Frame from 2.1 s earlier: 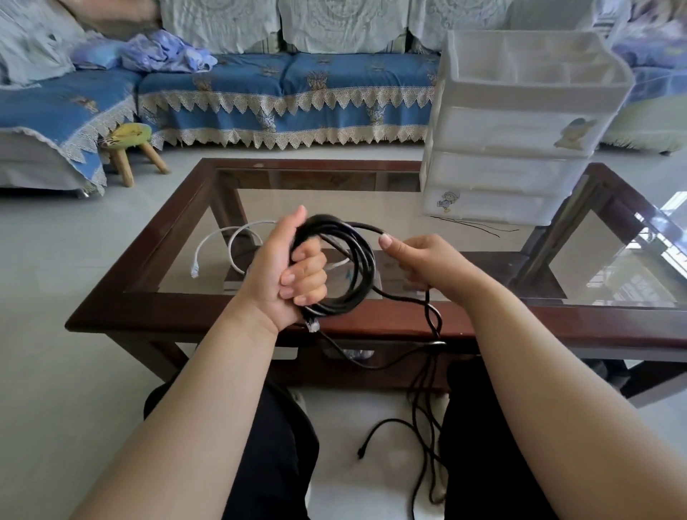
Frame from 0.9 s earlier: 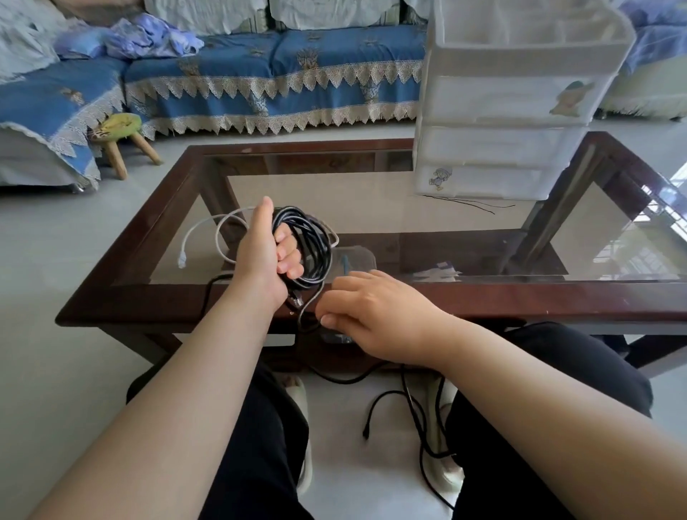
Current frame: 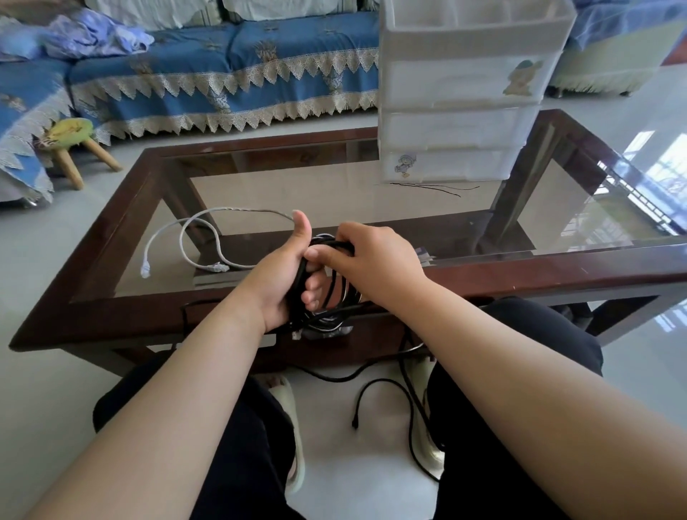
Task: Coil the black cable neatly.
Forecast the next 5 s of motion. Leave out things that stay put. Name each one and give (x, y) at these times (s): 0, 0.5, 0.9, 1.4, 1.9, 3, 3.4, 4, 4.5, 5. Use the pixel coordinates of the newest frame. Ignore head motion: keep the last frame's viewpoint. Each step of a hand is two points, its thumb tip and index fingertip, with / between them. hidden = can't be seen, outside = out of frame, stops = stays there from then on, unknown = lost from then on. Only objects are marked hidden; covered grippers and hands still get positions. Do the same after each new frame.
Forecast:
black cable: (325, 287) (331, 303) (246, 226) (326, 266) (353, 291) (351, 273) (343, 273) (305, 247) (288, 255) (268, 237)
left hand: (303, 208)/(312, 270) (351, 268)/(336, 285) (237, 208)/(220, 238) (319, 230)/(302, 260) (340, 231)/(345, 274) (347, 240)/(357, 255) (321, 212)/(337, 251) (253, 186)/(266, 240) (217, 190)/(248, 243) (227, 196)/(233, 229)
right hand: (307, 246)/(346, 254) (325, 255)/(355, 246) (385, 359)/(353, 301) (365, 223)/(358, 234) (358, 210)/(365, 237) (360, 200)/(365, 226) (362, 199)/(366, 227) (341, 223)/(353, 275) (363, 247)/(357, 266) (374, 234)/(395, 261)

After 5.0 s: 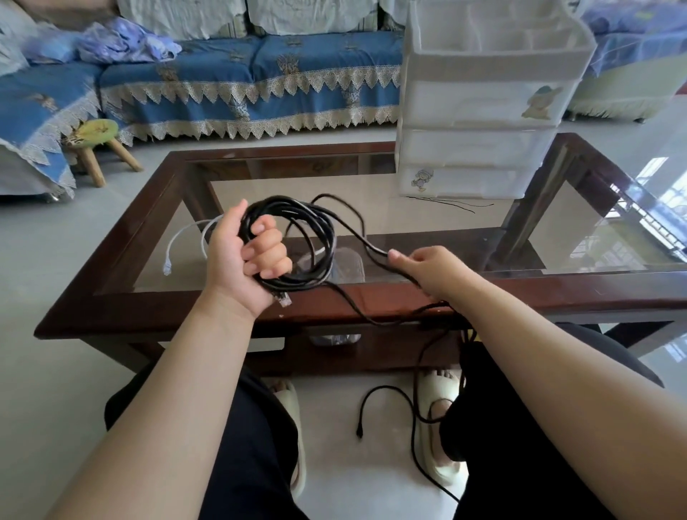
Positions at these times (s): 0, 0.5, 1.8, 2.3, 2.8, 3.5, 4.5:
black cable: (292, 243) (240, 245) (334, 294) (344, 296) (367, 297) (270, 235) (334, 270)
left hand: (258, 202)/(264, 234) (191, 228)/(204, 238) (322, 240)/(345, 267) (337, 237)/(353, 288) (363, 238)/(349, 288) (215, 199)/(236, 234) (289, 207)/(306, 261)
right hand: (392, 246)/(411, 273) (364, 328)/(365, 322) (351, 287)/(350, 278) (358, 260)/(374, 251) (367, 247)/(390, 262) (397, 391)/(393, 357) (380, 252)/(385, 286)

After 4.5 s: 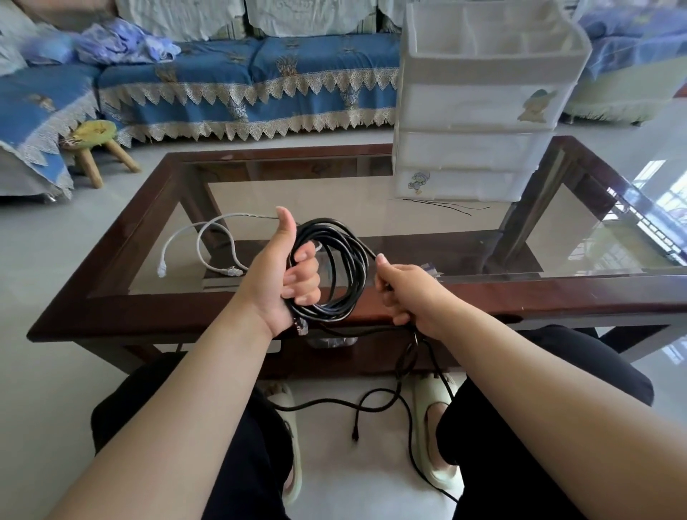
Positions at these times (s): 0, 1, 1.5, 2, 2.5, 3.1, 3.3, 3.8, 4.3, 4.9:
black cable: (328, 270) (255, 246) (317, 274) (342, 331) (342, 340) (327, 307) (306, 277) (312, 279) (316, 275) (329, 301)
left hand: (282, 206)/(300, 261) (185, 214)/(240, 219) (312, 209)/(312, 260) (355, 247)/(359, 315) (362, 261)/(345, 315) (337, 288)/(319, 294) (305, 256)/(287, 264) (307, 251)/(287, 270) (306, 236)/(289, 264) (339, 253)/(315, 277)
right hand: (376, 253)/(380, 287) (350, 325)/(346, 309) (333, 315)/(324, 306) (324, 309)/(360, 267) (338, 308)/(367, 275) (364, 281)/(382, 274) (378, 246)/(408, 278) (426, 230)/(415, 226) (379, 250)/(384, 218) (343, 245)/(348, 222)

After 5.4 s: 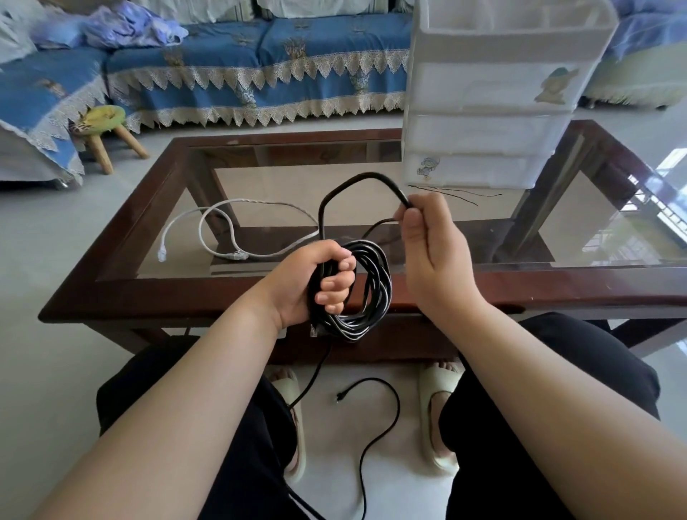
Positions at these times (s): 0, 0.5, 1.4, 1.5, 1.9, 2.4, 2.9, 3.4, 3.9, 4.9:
black cable: (354, 289) (364, 267) (345, 258) (344, 257) (345, 262) (348, 271) (349, 311) (359, 289) (360, 297) (357, 279)
left hand: (350, 257)/(341, 268) (348, 222)/(347, 252) (301, 188)/(323, 242) (288, 182)/(319, 239) (275, 190)/(330, 245) (314, 199)/(333, 254) (357, 233)/(354, 288) (338, 214)/(353, 267) (348, 220)/(356, 279) (335, 208)/(338, 263)
right hand: (413, 206)/(400, 212) (431, 212)/(418, 233) (384, 222)/(389, 253) (375, 229)/(385, 254) (382, 239)/(389, 262) (358, 267)/(413, 188) (355, 260)/(367, 241) (359, 234)/(380, 253) (361, 232)/(385, 247) (379, 216)/(372, 252)

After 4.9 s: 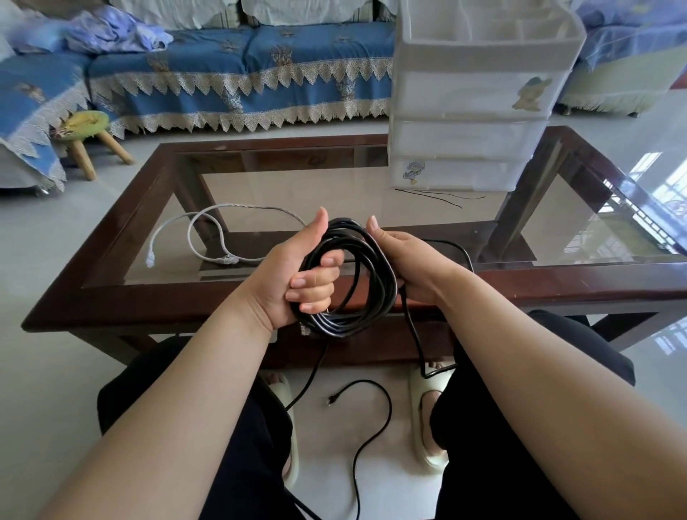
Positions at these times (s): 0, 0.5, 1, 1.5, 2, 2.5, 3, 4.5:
black cable: (346, 279) (250, 227) (296, 254) (345, 296) (323, 254) (302, 233) (297, 239) (343, 305)
left hand: (323, 210)/(326, 263) (197, 215)/(214, 228) (252, 186)/(285, 229) (346, 224)/(355, 280) (292, 194)/(297, 243) (263, 188)/(275, 224) (255, 209)/(268, 222) (366, 249)/(358, 292)
right hand: (365, 218)/(360, 252) (345, 281)/(355, 275) (311, 300)/(309, 289) (345, 249)/(364, 235) (415, 173)/(419, 198) (380, 249)/(387, 266) (365, 272)/(368, 270) (344, 260)/(361, 250)

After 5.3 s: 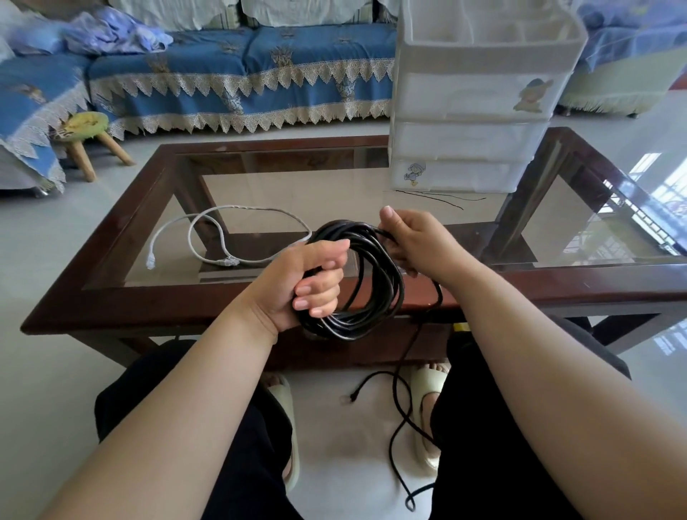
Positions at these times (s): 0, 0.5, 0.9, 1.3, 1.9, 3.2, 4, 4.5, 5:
black cable: (352, 280) (273, 227) (262, 231) (297, 241) (350, 312) (306, 227) (265, 242) (303, 257) (334, 266)
left hand: (348, 245)/(329, 268) (240, 202)/(233, 224) (223, 205)/(222, 226) (290, 193)/(299, 232) (348, 228)/(381, 291) (284, 200)/(272, 220) (229, 215)/(235, 237) (274, 199)/(306, 249) (326, 214)/(352, 277)
right hand: (379, 206)/(390, 241) (343, 256)/(342, 252) (358, 279)/(352, 272) (329, 306)/(322, 292) (331, 303)/(363, 260) (388, 226)/(385, 247) (321, 300)/(335, 294) (311, 302)/(315, 298) (334, 292)/(371, 278)

